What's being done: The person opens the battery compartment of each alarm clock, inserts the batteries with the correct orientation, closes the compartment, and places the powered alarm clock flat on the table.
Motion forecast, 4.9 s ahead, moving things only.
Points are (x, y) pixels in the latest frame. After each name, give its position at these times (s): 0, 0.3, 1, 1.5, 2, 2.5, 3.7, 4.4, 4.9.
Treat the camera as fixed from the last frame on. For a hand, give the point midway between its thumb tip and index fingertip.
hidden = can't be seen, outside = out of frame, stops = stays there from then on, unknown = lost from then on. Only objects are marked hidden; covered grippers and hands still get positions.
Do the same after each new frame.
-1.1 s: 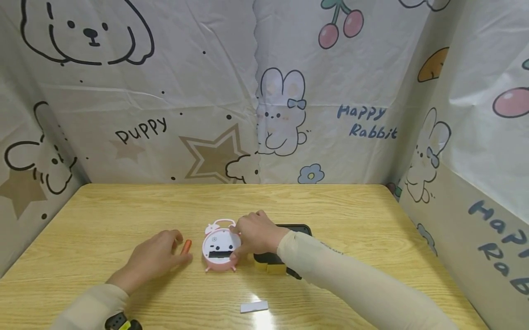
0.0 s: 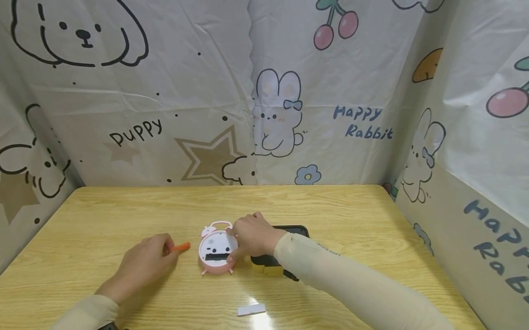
orange battery: (181, 247) (181, 247) (182, 239) (194, 241) (204, 249) (210, 254) (213, 256) (218, 256) (220, 257)
left hand: (174, 251) (174, 246) (177, 235) (188, 238) (199, 245) (205, 251) (204, 255) (207, 255) (209, 254)

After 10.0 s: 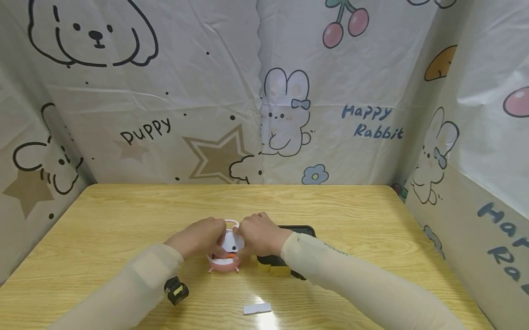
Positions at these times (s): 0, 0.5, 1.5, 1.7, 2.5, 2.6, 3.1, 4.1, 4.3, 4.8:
left hand: (219, 248) (219, 248) (218, 238) (214, 234) (212, 237) (212, 239) (213, 241) stops
right hand: (231, 247) (231, 246) (230, 242) (230, 243) (230, 242) (230, 242) (230, 242) (229, 242) (230, 244) (233, 261)

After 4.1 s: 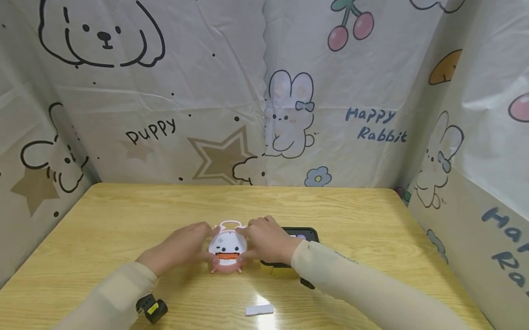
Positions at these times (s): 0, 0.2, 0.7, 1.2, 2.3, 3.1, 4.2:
white battery cover: (260, 310) (260, 310) (260, 310) (260, 310) (253, 311) (252, 308) (254, 293)
right hand: (232, 243) (233, 244) (236, 261) (247, 301) (255, 308) (260, 303) (261, 287)

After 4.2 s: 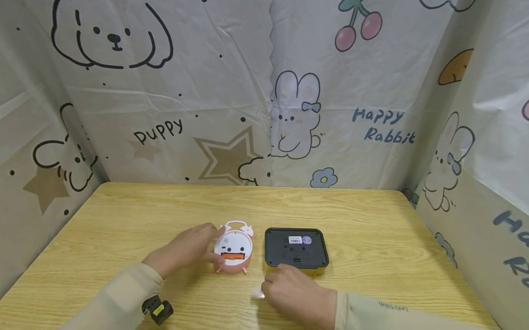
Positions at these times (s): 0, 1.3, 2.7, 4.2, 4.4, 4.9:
right hand: (267, 288) (259, 256) (239, 251) (227, 256) (232, 255) (236, 257)

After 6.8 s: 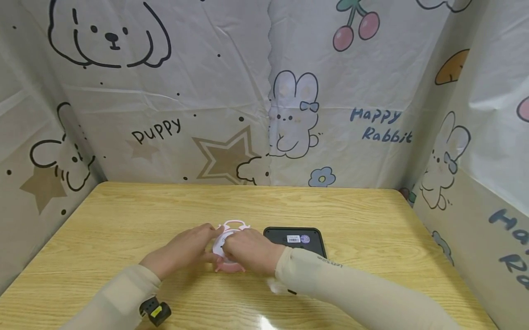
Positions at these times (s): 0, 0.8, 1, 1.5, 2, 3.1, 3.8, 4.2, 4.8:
right hand: (234, 253) (235, 253) (235, 254) (231, 250) (230, 250) (239, 248) (245, 246) (248, 245) (256, 240)

